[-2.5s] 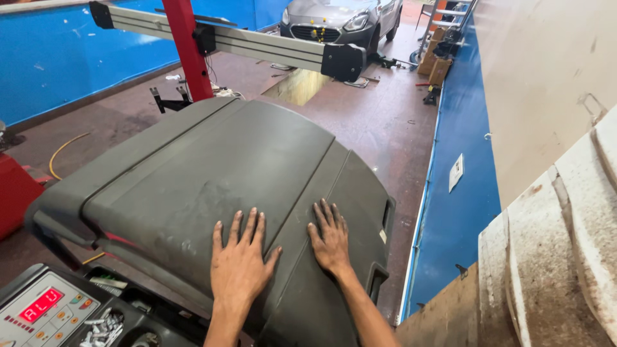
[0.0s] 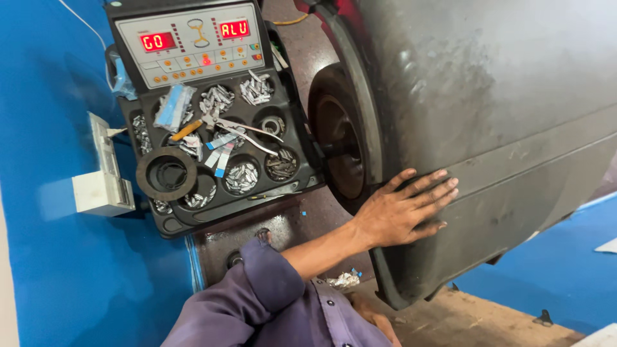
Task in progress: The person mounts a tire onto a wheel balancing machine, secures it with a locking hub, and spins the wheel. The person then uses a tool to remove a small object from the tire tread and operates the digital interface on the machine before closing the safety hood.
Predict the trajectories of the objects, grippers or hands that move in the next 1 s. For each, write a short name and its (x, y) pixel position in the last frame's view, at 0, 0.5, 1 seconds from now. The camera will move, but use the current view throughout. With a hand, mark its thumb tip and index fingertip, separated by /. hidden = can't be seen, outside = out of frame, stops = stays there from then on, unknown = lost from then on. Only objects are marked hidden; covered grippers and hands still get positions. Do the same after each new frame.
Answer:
left hand: (442, 226)/(454, 192) (440, 225)/(453, 193) (436, 239)/(456, 213)

